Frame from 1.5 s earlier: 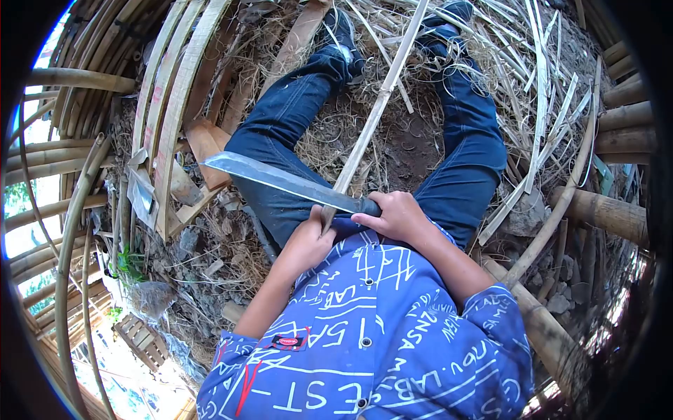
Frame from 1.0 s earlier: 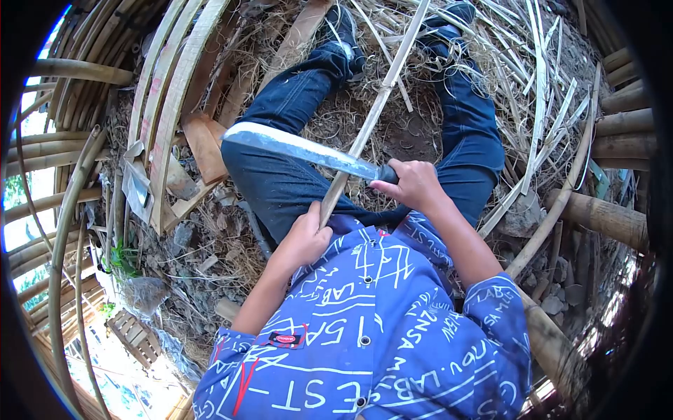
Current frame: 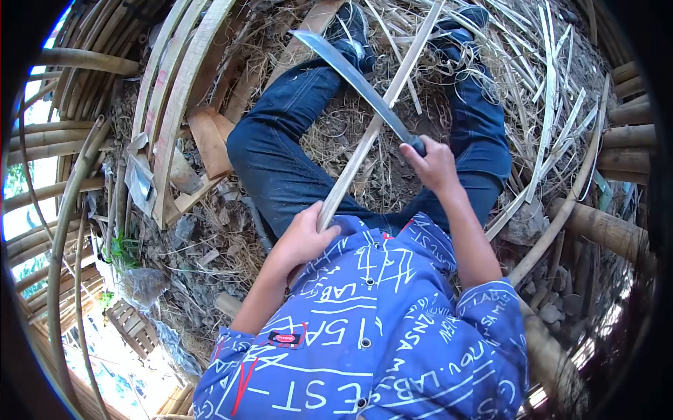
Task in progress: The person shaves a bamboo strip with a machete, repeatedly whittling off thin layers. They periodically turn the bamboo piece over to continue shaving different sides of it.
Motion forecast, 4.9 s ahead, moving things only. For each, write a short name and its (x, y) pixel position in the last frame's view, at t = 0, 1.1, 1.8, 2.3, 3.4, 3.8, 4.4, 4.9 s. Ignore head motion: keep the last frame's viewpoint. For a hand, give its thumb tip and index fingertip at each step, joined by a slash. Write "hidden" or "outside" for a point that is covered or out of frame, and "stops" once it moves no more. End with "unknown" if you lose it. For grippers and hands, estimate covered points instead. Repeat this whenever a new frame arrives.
machete: (363, 86) (345, 113) (306, 165) (332, 127) (341, 114) (334, 124) (352, 108) (378, 82)
left hand: (337, 225)/(328, 211) (315, 222)/(304, 210) (336, 210)/(330, 208) (330, 211)/(323, 213) (327, 218)/(317, 219) (331, 212)/(323, 214) (331, 210)/(321, 211) (331, 218)/(321, 218)
right hand: (401, 143)/(418, 150) (381, 179)/(389, 192) (364, 203)/(387, 193) (390, 170)/(415, 167) (395, 161)/(416, 161) (385, 175)/(406, 175) (394, 160)/(417, 166) (410, 135)/(427, 147)

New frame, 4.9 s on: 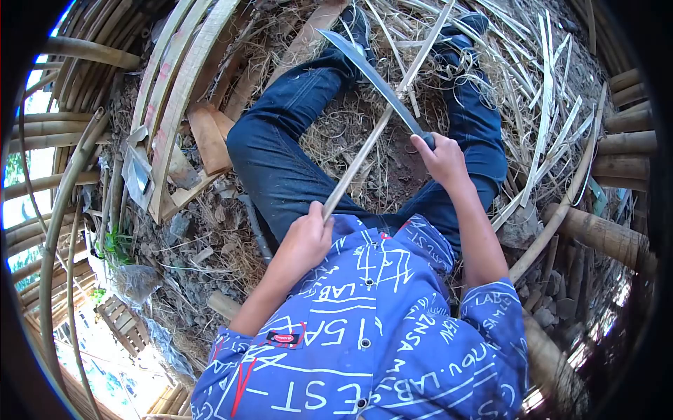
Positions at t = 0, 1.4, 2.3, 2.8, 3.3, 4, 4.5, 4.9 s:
machete: (380, 84) (310, 150) (348, 112) (351, 111) (336, 114) (323, 129) (331, 116) (313, 145)
long thin bamboo strip: (389, 108) (389, 113) (391, 110) (386, 117) (380, 121) stops
left hand: (330, 215)/(319, 216) (334, 210)/(325, 211) (337, 216)/(332, 218) (335, 217)/(331, 220) stops
right hand: (410, 136)/(425, 148) (372, 196)/(394, 190) (392, 168)/(411, 174) (394, 165)/(414, 172) (386, 165)/(408, 171) (382, 174)/(407, 172) (388, 161)/(412, 161) (376, 180)/(400, 174)

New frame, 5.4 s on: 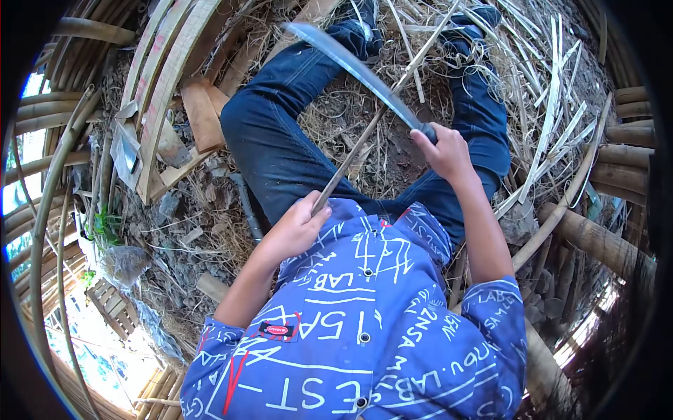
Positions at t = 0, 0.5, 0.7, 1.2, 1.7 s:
machete: (365, 76) (380, 67) (384, 64) (426, 52) (298, 139)
right hand: (408, 133)/(427, 141) (412, 125)/(430, 134) (422, 117)/(435, 128) (438, 106)/(447, 121) (362, 190)/(380, 186)

